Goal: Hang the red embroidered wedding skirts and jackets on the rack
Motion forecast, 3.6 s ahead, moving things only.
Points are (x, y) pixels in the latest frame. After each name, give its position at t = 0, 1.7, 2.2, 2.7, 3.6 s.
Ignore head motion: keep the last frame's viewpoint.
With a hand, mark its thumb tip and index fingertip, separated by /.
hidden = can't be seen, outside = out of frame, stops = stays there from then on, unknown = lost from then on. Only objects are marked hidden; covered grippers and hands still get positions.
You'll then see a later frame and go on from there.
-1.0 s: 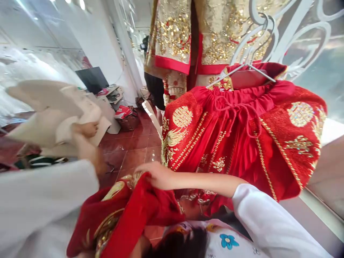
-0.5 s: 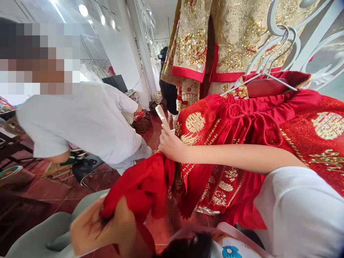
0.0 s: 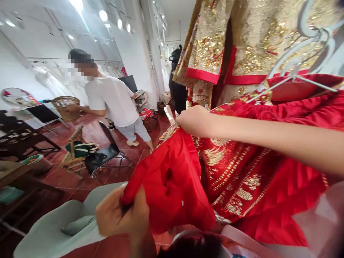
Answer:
red jacket with gold phoenix embroidery: (169, 183) (178, 158) (181, 158) (195, 118) (208, 140)
left hand: (143, 190)/(123, 187) (192, 157)/(194, 150) unknown
right hand: (182, 123)/(181, 125) (191, 134)/(199, 136) (203, 117)/(210, 118) (246, 58)/(257, 71) (244, 78)/(221, 87)

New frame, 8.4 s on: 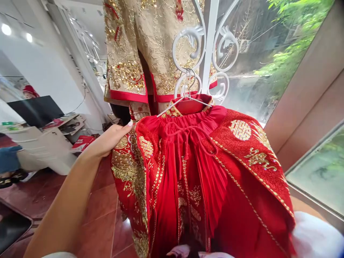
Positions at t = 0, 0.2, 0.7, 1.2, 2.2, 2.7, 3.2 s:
red jacket with gold phoenix embroidery: (129, 176) (130, 177) (136, 173) (152, 174) (141, 169) (145, 175) (148, 173)
left hand: (136, 126)/(132, 141) (135, 127)/(129, 142) (143, 112)/(134, 127) (157, 109)/(151, 124) (157, 116)/(155, 119) (154, 121)/(142, 132) (153, 108)/(147, 124)

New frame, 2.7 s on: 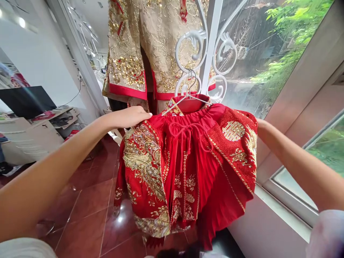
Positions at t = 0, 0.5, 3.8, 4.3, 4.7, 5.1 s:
red jacket with gold phoenix embroidery: (142, 168) (145, 167) (186, 153) (189, 156) (190, 160) (186, 158)
left hand: (153, 117)/(141, 127) (154, 104)/(147, 120) (179, 155)/(181, 157) (160, 158)/(158, 167) (204, 135)/(198, 148) (179, 176)/(178, 182)

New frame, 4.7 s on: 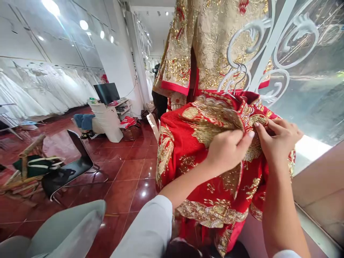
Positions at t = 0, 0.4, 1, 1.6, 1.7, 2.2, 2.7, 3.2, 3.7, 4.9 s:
red jacket with gold phoenix embroidery: (220, 158) (216, 154) (216, 153) (216, 155) (215, 155) (216, 147) (216, 147) (214, 140) (214, 141) (211, 139)
left hand: (245, 134)/(234, 147) (206, 169)/(203, 175) (199, 114)/(195, 107) (206, 116)/(198, 107) (214, 148)/(202, 131) (205, 176)/(203, 182) (204, 195)/(205, 194) (183, 201)/(184, 201) (202, 215)/(198, 220) (210, 209)/(199, 196)
right hand: (259, 123)/(258, 124) (262, 120)/(258, 124) (248, 122)/(254, 109) (253, 111)/(252, 115) (246, 134)/(264, 115) (244, 178)/(240, 168) (215, 193)/(220, 179) (230, 219)/(225, 219) (214, 221)/(214, 223) (217, 214)/(223, 205)

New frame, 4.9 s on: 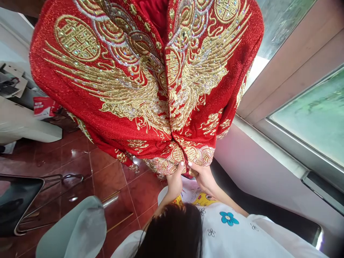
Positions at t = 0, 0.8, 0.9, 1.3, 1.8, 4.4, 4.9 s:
red jacket with gold phoenix embroidery: (161, 86) (161, 85) (162, 85) (163, 88) (167, 86) (167, 107) (168, 105)
left hand: (182, 161)/(171, 153) (183, 163)/(172, 153) (182, 163)/(172, 154) (177, 163)/(166, 155) (176, 166)/(167, 158) unknown
right hand: (188, 163)/(193, 150) (186, 163)/(190, 155) (186, 162)/(190, 152) (184, 168)/(188, 176) (180, 167)/(184, 165) (180, 83)/(180, 92) unknown

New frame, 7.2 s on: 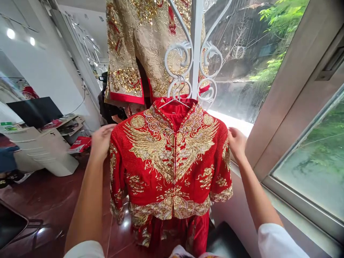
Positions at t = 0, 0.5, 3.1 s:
red jacket with gold phoenix embroidery: (173, 158) (181, 157) hidden
left hand: (111, 126)/(111, 124) (174, 135)/(179, 128) unknown
right hand: (226, 131)/(225, 131) (182, 144)/(179, 146) unknown

